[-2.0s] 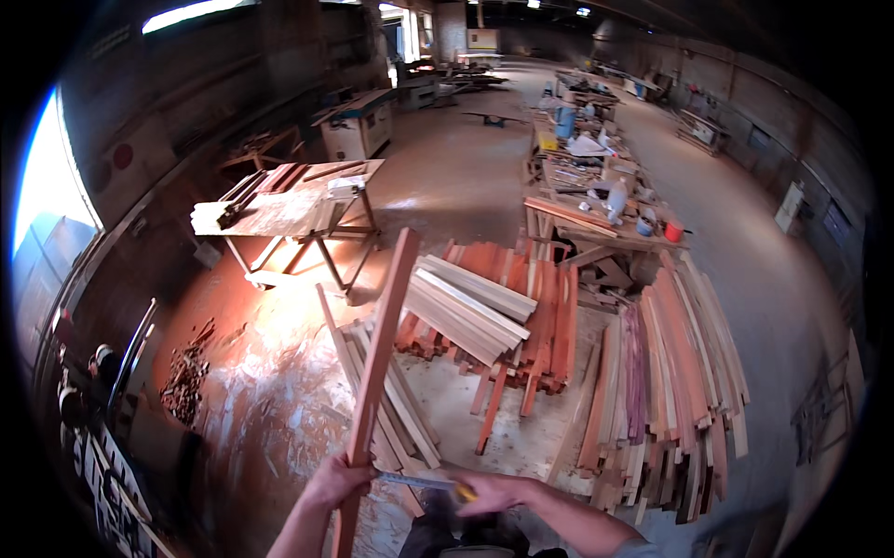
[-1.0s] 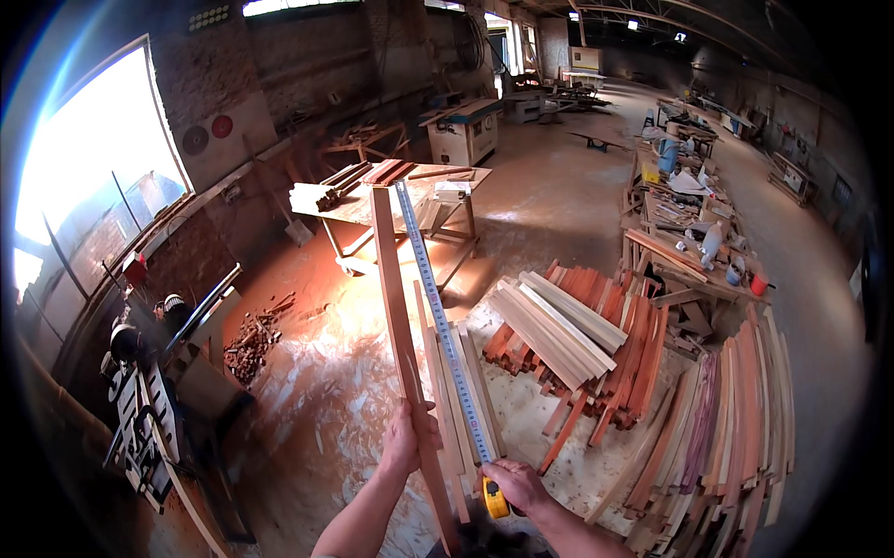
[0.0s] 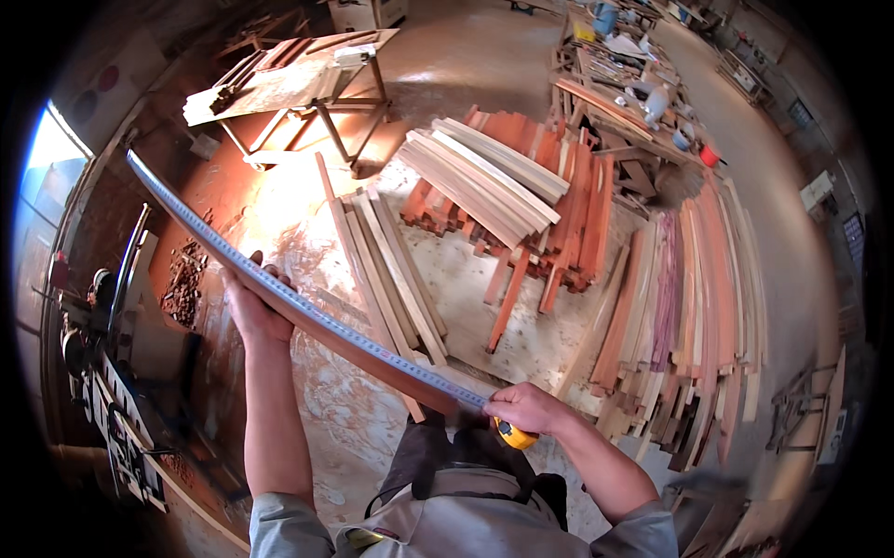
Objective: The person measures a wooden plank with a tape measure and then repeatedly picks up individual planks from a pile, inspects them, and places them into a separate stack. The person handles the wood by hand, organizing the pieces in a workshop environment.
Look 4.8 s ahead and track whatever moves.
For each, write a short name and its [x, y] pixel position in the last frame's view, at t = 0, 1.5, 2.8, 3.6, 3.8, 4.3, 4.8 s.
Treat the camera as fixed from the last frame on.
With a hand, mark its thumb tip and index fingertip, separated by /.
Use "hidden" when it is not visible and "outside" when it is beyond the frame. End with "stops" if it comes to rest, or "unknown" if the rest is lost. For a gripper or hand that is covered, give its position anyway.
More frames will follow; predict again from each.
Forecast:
yellow tape measure: [514, 431] [516, 423] [516, 421] [517, 423] [515, 422] [527, 409] [558, 399]
left hand: [225, 268]/[260, 256] [233, 282]/[266, 270] [236, 284]/[269, 271] [235, 282]/[269, 272] [236, 283]/[270, 273] [257, 285]/[291, 279] [264, 296]/[295, 291]
right hand: [486, 408]/[486, 419] [488, 397]/[491, 402] [489, 396]/[491, 402] [486, 396]/[491, 403] [487, 395]/[490, 402] [513, 379]/[509, 390] [562, 365]/[557, 373]

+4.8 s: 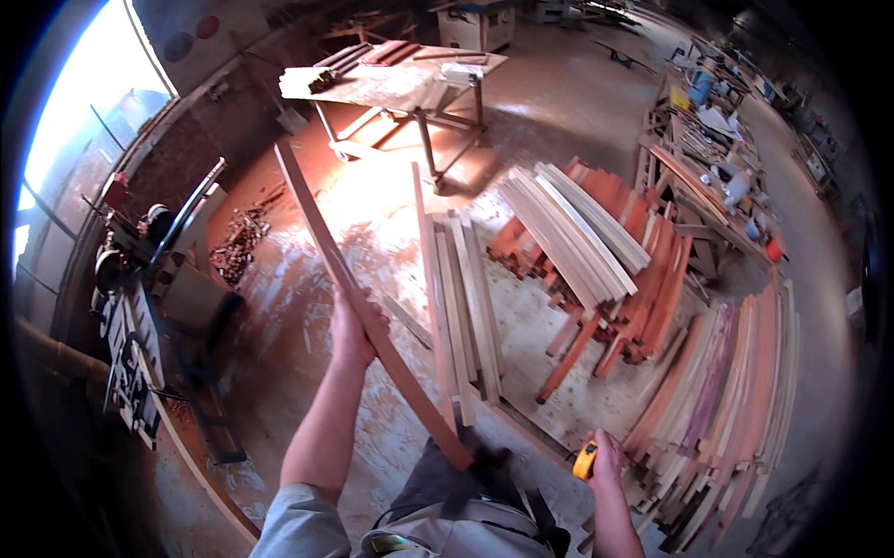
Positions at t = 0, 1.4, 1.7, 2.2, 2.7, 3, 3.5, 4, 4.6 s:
yellow tape measure: [585, 460] [588, 432] [588, 423] [586, 404] [591, 418] stops
long reddish plank: [362, 310] [416, 293] [419, 294] [426, 303] stops
left hand: [338, 288]/[370, 293] [429, 297]/[421, 298] [425, 296]/[420, 298] [422, 377]/[419, 368] [422, 383]/[427, 387] [420, 381]/[428, 391] [396, 386]/[399, 390] [385, 389]/[384, 391] [411, 366]/[399, 354]
right hand: [599, 430]/[592, 436] [597, 407]/[609, 404] [583, 413]/[604, 403] [577, 410]/[602, 400] [554, 444]/[574, 431] [613, 459]/[630, 447] [740, 446]/[766, 446] [740, 437]/[764, 440] [676, 425]/[688, 403]

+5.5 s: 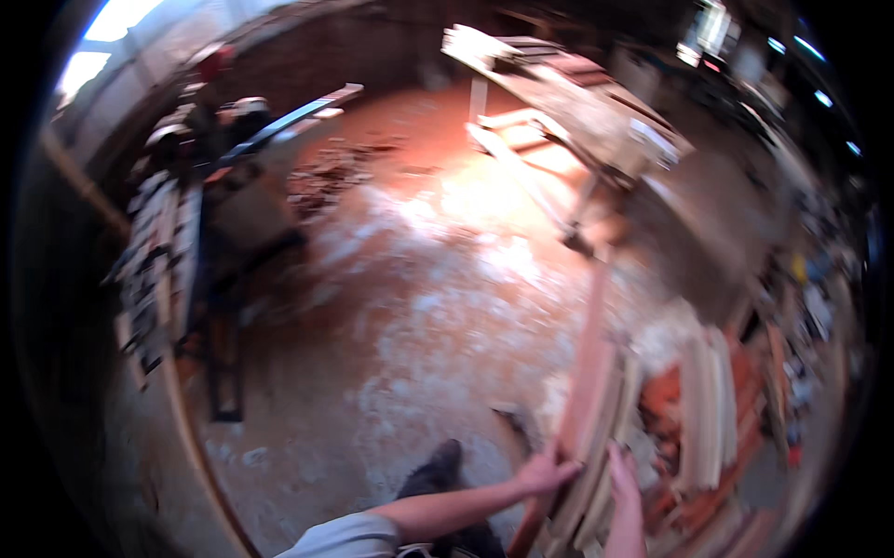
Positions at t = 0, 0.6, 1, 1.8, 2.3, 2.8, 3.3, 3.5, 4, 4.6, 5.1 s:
long reddish plank: [577, 412] [557, 423] [555, 418] [546, 435] [403, 342] [178, 306] [142, 324] [144, 321] [157, 318] [134, 319] hidden
bundle of pale wooden planks: [603, 439] [586, 447] [583, 447] [582, 465] [465, 347] [205, 290] [152, 295] [151, 291] [158, 289] [143, 283] hidden
left hand: [577, 462]/[555, 438] [559, 474]/[535, 441] [551, 466]/[543, 465] [557, 490]/[549, 478] [469, 431]/[460, 412] [223, 328]/[229, 327] [162, 316]/[167, 320] [157, 307]/[163, 313] [158, 306]/[178, 320] [159, 341]/[162, 353] [335, 537]/[344, 535]
right hand: [611, 443]/[612, 445] [588, 461]/[595, 450] [604, 452]/[593, 461] [604, 468]/[599, 457] [525, 384]/[506, 363] [218, 267]/[229, 271] [149, 280]/[163, 287] [148, 277]/[162, 285] [153, 280]/[166, 276] [127, 265]/[127, 260] [252, 481]/[264, 483]

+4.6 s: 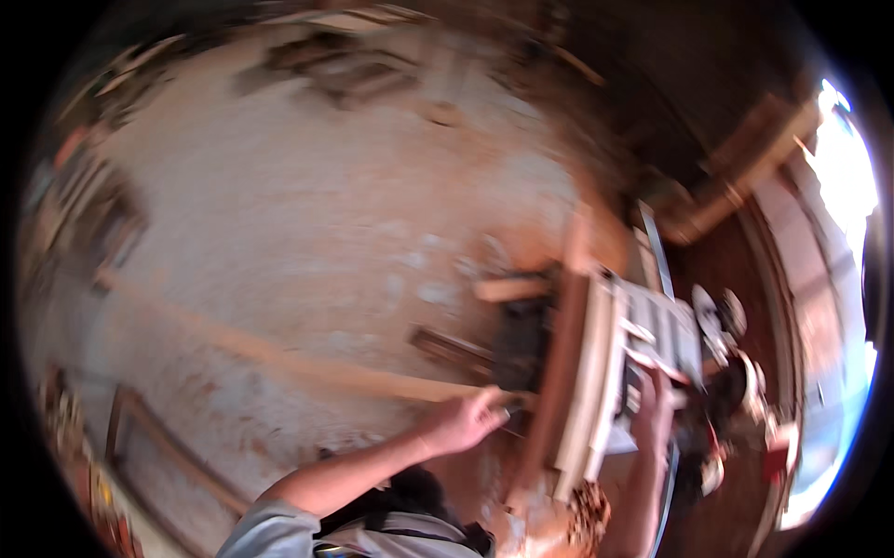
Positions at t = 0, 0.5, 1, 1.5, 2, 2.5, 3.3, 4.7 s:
left hand: [499, 412]/[491, 388] [202, 435]/[207, 429] [153, 461]/[163, 460] [129, 498]/[135, 496] [130, 525]/[136, 526] [112, 507]/[120, 510] [127, 514]/[134, 514] unknown
right hand: [634, 377]/[642, 364] [256, 461]/[259, 451] [159, 413]/[153, 389] [67, 429]/[59, 419] unknown

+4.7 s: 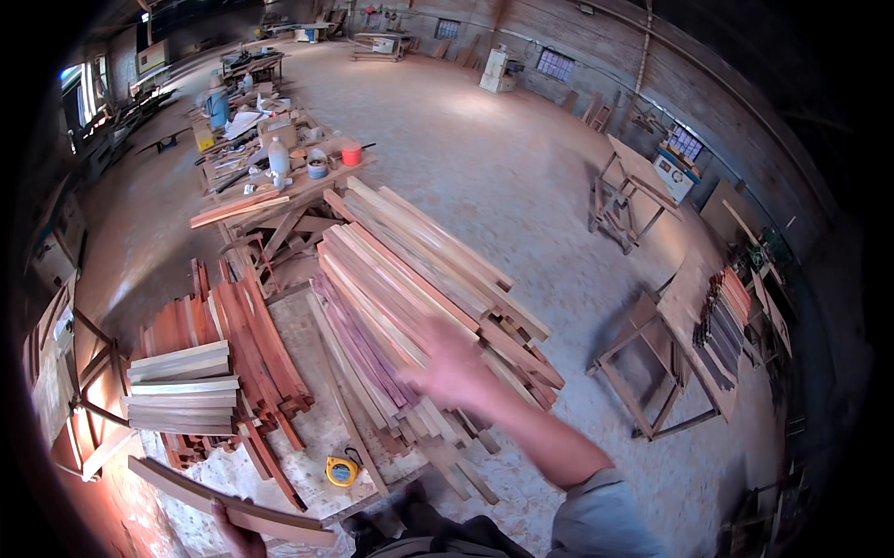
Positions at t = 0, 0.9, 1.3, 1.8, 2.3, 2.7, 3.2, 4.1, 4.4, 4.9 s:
bunch of short pink and tan planks: [228, 508] [241, 525] [245, 523] [246, 522] [224, 521] stops
bunch of long pale planks: hidden [427, 263] [421, 260] [399, 314] [230, 434] [213, 509] [223, 521] [218, 546] outside [217, 551]
grey-tan plank: hidden hidden hidden [410, 291] [241, 402] [217, 494] [221, 503] [190, 427] [187, 400] [192, 402]
left hand: [211, 500]/[225, 495] [232, 514]/[245, 518] [236, 515]/[216, 534] [244, 512]/[215, 527] [243, 494]/[229, 484] [232, 520]/[240, 493] [242, 524]/[252, 503] [221, 547]/[227, 533] outside/[217, 547] [225, 544]/[232, 551]
right hand: [407, 381]/[422, 329] [475, 342]/[512, 306] [451, 327]/[480, 288] [444, 336]/[445, 324] [324, 465]/[314, 451] [291, 525]/[277, 504] [280, 533]/[276, 511] [242, 449]/[240, 433] [232, 412]/[223, 392] [286, 536]/[276, 514]

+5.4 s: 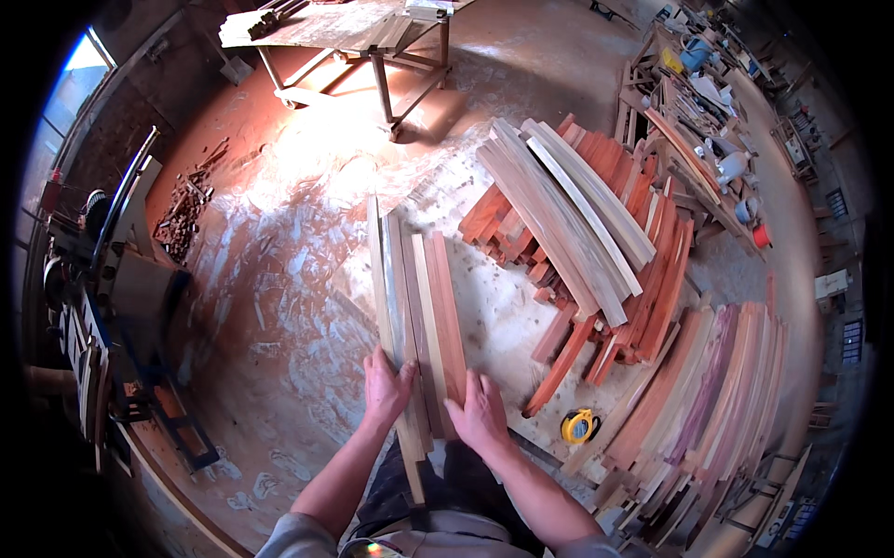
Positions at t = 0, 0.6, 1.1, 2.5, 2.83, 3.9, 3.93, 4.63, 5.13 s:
bunch of short pink and tan planks: [434, 335] [433, 305] stops
bunch of long pale planks: [395, 342] [393, 317] [402, 305] stops
short tan plank: hidden hidden hidden [740, 344] [531, 344] [383, 321] [384, 320] [378, 304] [373, 300]
short pinkish plank: hidden hidden hidden [756, 350] [559, 342] [562, 205] [560, 204] [557, 208] [555, 216]
left hand: [411, 366]/[386, 349] [399, 324]/[385, 312] [397, 381]/[387, 361] [454, 346]/[444, 314] [553, 387]/[558, 368] [386, 335]/[389, 331] [386, 331]/[390, 329] [380, 311]/[372, 304] [343, 358]/[340, 346]
right hand: [450, 402]/[474, 372] [448, 336]/[464, 315] [574, 414]/[582, 396] [730, 422]/[709, 423] [560, 453]/[550, 450] [594, 284]/[610, 281] [594, 284]/[609, 281] [588, 287]/[603, 285] [582, 292]/[594, 289]

